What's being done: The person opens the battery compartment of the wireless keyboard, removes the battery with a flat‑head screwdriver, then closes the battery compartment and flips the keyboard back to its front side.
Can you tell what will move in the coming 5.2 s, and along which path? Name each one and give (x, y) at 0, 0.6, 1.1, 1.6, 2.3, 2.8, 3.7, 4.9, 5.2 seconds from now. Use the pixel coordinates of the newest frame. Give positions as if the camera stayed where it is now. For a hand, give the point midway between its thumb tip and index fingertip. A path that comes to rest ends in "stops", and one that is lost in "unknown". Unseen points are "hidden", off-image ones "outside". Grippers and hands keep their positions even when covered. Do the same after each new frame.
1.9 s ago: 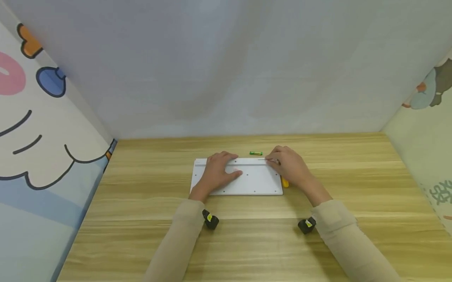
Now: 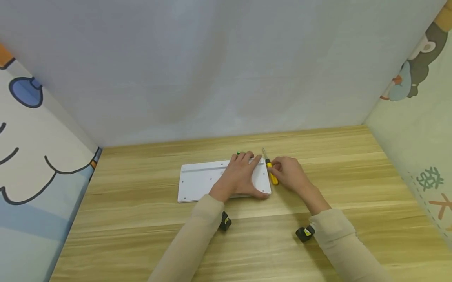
white wireless keyboard: (225, 179) (227, 174) (229, 162) (227, 156) (221, 149) (220, 148) (228, 150) (221, 151) (217, 154)
left hand: (260, 173) (261, 164) (255, 147) (241, 136) (219, 126) (215, 124) (217, 123) (188, 132) (181, 142)
right hand: (265, 165) (266, 165) (266, 167) (265, 165) (265, 158) (241, 166) (233, 176) (243, 168) (246, 167)

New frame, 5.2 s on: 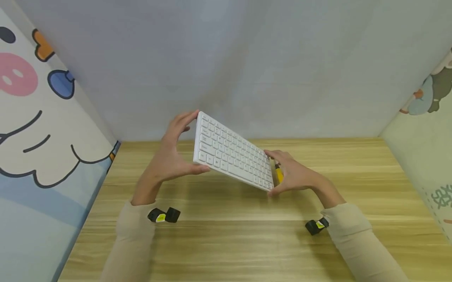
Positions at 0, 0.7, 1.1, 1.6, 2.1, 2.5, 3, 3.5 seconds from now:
white wireless keyboard: (235, 155) (229, 166) (229, 169) (228, 176) stops
left hand: (204, 140) (187, 160) (187, 166) (188, 174) (190, 176) (191, 177) (192, 178) (192, 172)

